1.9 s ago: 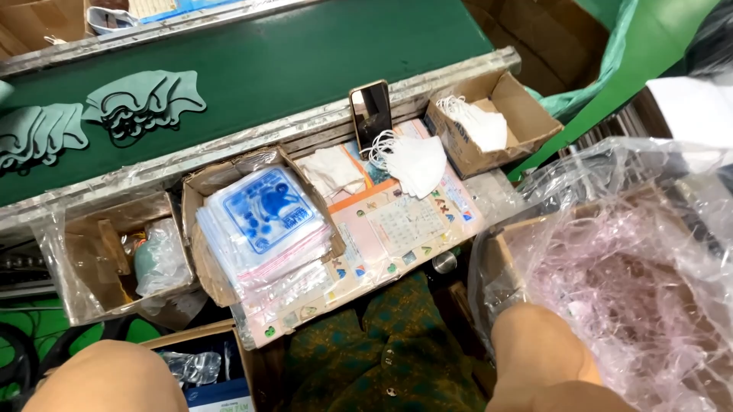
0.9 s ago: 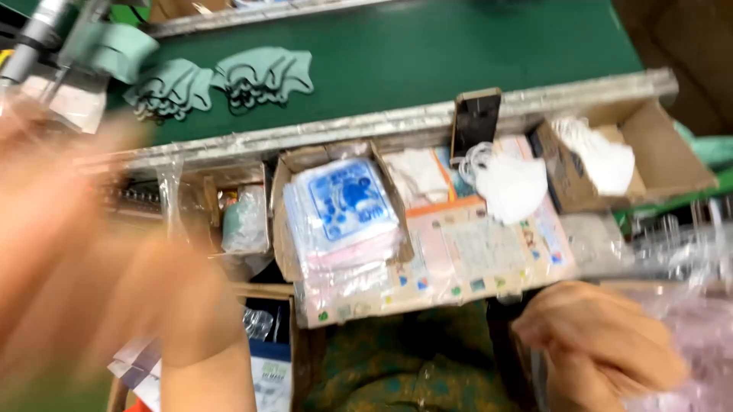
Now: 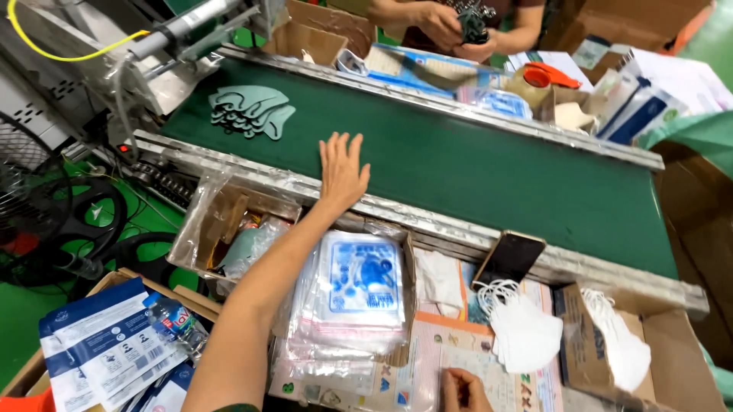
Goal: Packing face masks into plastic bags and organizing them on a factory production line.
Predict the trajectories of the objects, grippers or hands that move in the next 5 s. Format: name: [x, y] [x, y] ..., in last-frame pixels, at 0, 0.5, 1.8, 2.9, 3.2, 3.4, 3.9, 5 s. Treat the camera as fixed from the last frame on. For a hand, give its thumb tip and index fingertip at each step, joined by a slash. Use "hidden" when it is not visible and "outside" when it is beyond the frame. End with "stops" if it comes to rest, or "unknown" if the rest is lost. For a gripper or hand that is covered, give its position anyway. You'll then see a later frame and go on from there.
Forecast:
stack of green face masks: [252, 111] [252, 111] outside [392, 358] [369, 346] [369, 331] [375, 360] outside
left hand: [367, 166]/[357, 135] [370, 174]/[367, 145] outside/[413, 338] outside/[418, 398] outside/[420, 393] outside/[413, 374] outside/[416, 376] [369, 317]/[369, 317]
right hand: [447, 375]/[452, 373] [441, 371]/[447, 368] outside outside/[463, 409] outside outside/[440, 400] outside/[455, 403] outside

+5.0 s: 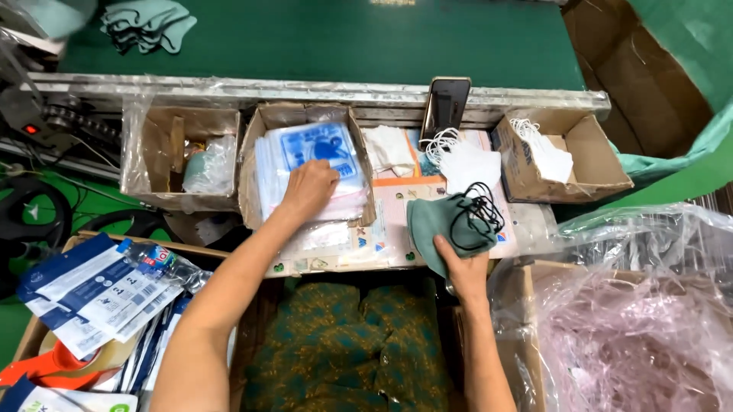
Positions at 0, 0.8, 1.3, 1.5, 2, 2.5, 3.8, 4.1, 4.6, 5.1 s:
stack of green face masks: [451, 229] [408, 208] [425, 223] [443, 210] [437, 220] [437, 255] [443, 258] [434, 267] [426, 163] [488, 12]
clear printed plastic bag: [317, 158] [329, 161] [412, 196] [436, 203] [437, 220] [440, 246] [445, 251] [435, 262] [423, 151] [488, 10]
left hand: [333, 178]/[333, 179] [361, 167]/[362, 164] [412, 227]/[428, 193] [409, 230]/[427, 174] [444, 246]/[456, 217] [436, 235]/[451, 195] [436, 239]/[447, 198] [403, 218]/[421, 218] [374, 125]/[373, 88] [291, 63]/[275, 30]
right hand: [439, 238]/[454, 224] [398, 221]/[411, 207] [462, 219]/[448, 193] [457, 236]/[467, 218] [446, 253]/[453, 233] [488, 218]/[493, 204] [489, 256]/[481, 236] [509, 266]/[496, 257] [480, 151]/[485, 142] [452, 150]/[454, 139]

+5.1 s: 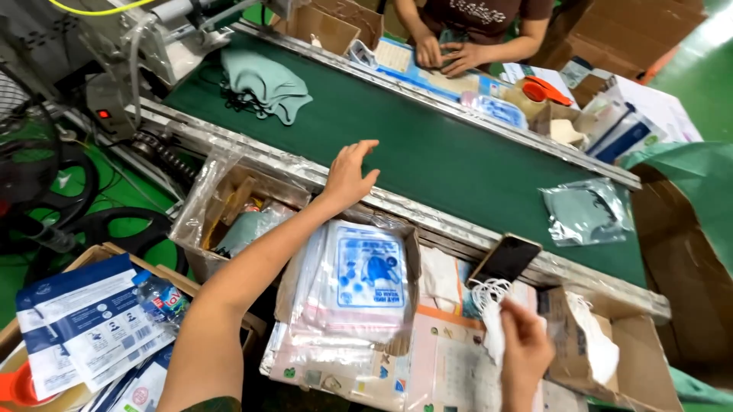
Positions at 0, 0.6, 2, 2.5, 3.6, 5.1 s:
stack of green face masks: [266, 87] [266, 87] outside [483, 357] [449, 385] [480, 371]
single green face mask: hidden hidden [443, 184] [503, 256] hidden hidden
left hand: [376, 172]/[374, 141] [368, 161]/[374, 125] [441, 197]/[450, 186] [487, 247]/[488, 243] outside/[460, 357] [386, 302]/[383, 298]
right hand: [505, 314]/[510, 303] [457, 357]/[450, 357] outside [537, 409]/[547, 394] outside/[497, 390] outside/[484, 401]

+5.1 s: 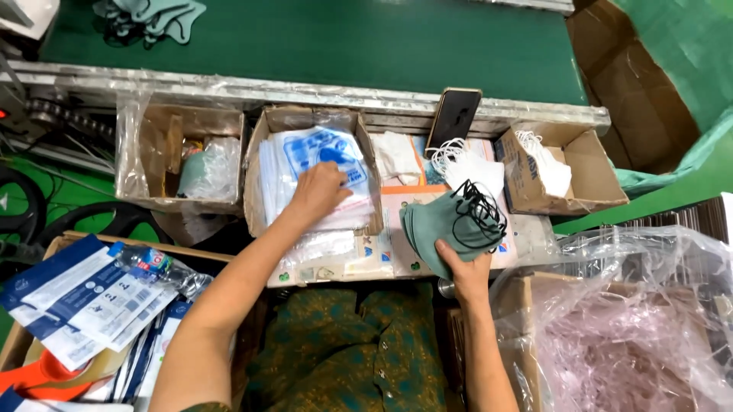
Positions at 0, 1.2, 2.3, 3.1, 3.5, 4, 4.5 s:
stack of green face masks: [452, 227] [446, 235] [446, 277] [442, 258] [445, 269] [436, 288] [518, 87]
clear printed plastic bag: [321, 162] [447, 227] [448, 266] [443, 252] [446, 262] [436, 284] [518, 87]
left hand: [346, 187]/[342, 185] [435, 254]/[455, 217] [442, 253]/[459, 207] [440, 239]/[444, 189] [440, 247]/[451, 202] [399, 221]/[401, 234] [318, 139]/[310, 112]
right hand: [440, 245]/[449, 233] [454, 248]/[457, 230] [478, 234]/[481, 224] [620, 355]/[621, 340] [492, 257]/[481, 238] [516, 276]/[498, 275] [556, 128]/[572, 115]

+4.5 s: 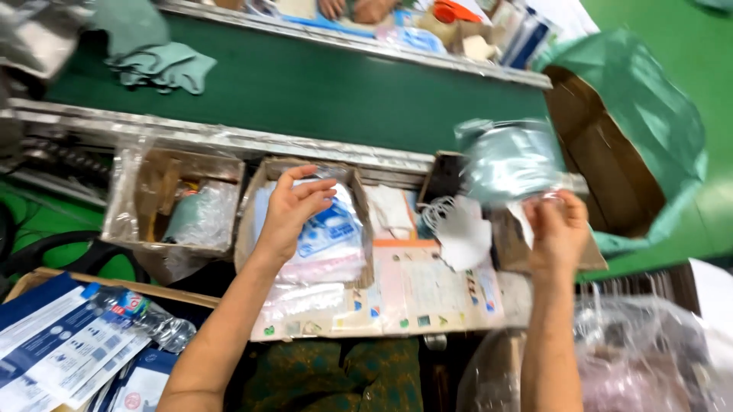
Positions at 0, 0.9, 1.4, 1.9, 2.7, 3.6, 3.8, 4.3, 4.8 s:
stack of green face masks: [164, 66] [164, 66] [164, 66] [259, 70] [450, 276] [503, 285] [452, 283] [437, 316] [438, 315]
left hand: [324, 197]/[317, 170] [314, 142]/[314, 112] [286, 121]/[286, 66] [263, 86]/[265, 64] [414, 249]/[423, 244] [417, 310]/[410, 266] [434, 317]/[428, 295] [427, 327]/[417, 259] [426, 329]/[429, 266]
right hand: [543, 202]/[557, 192] [434, 281]/[430, 282] [432, 280]/[428, 284] [431, 269]/[425, 268] [462, 293]/[462, 267] [498, 290]/[518, 275] [452, 303]/[477, 282] [439, 324]/[440, 297] [427, 321]/[437, 290]

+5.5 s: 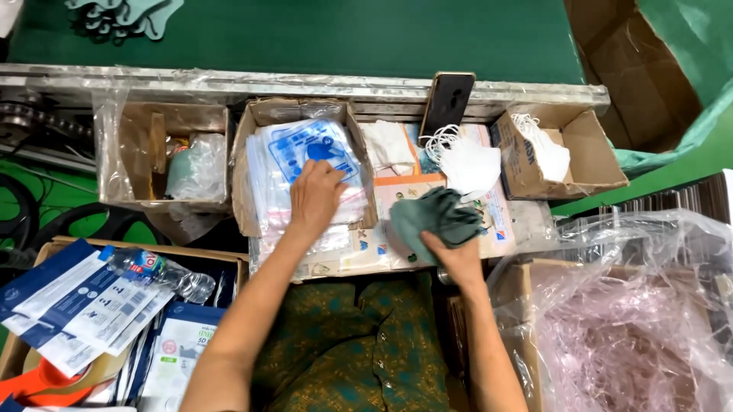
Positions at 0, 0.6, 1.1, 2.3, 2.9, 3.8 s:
stack of green face masks: [436, 222] [412, 200] [436, 218] [442, 260] [442, 269] [447, 288]
clear printed plastic bag: [312, 156] [332, 164] [420, 194] [444, 251] [444, 262] [447, 282]
left hand: [349, 181]/[346, 173] [360, 171]/[361, 165] [417, 225]/[425, 191] [436, 227]/[447, 199] [446, 247]/[456, 213] [428, 246]/[451, 227]
right hand: [421, 237]/[428, 225] [398, 215]/[408, 203] [456, 214]/[445, 191] [488, 224]/[492, 211] [671, 302]/[679, 313] [507, 279]/[497, 255]

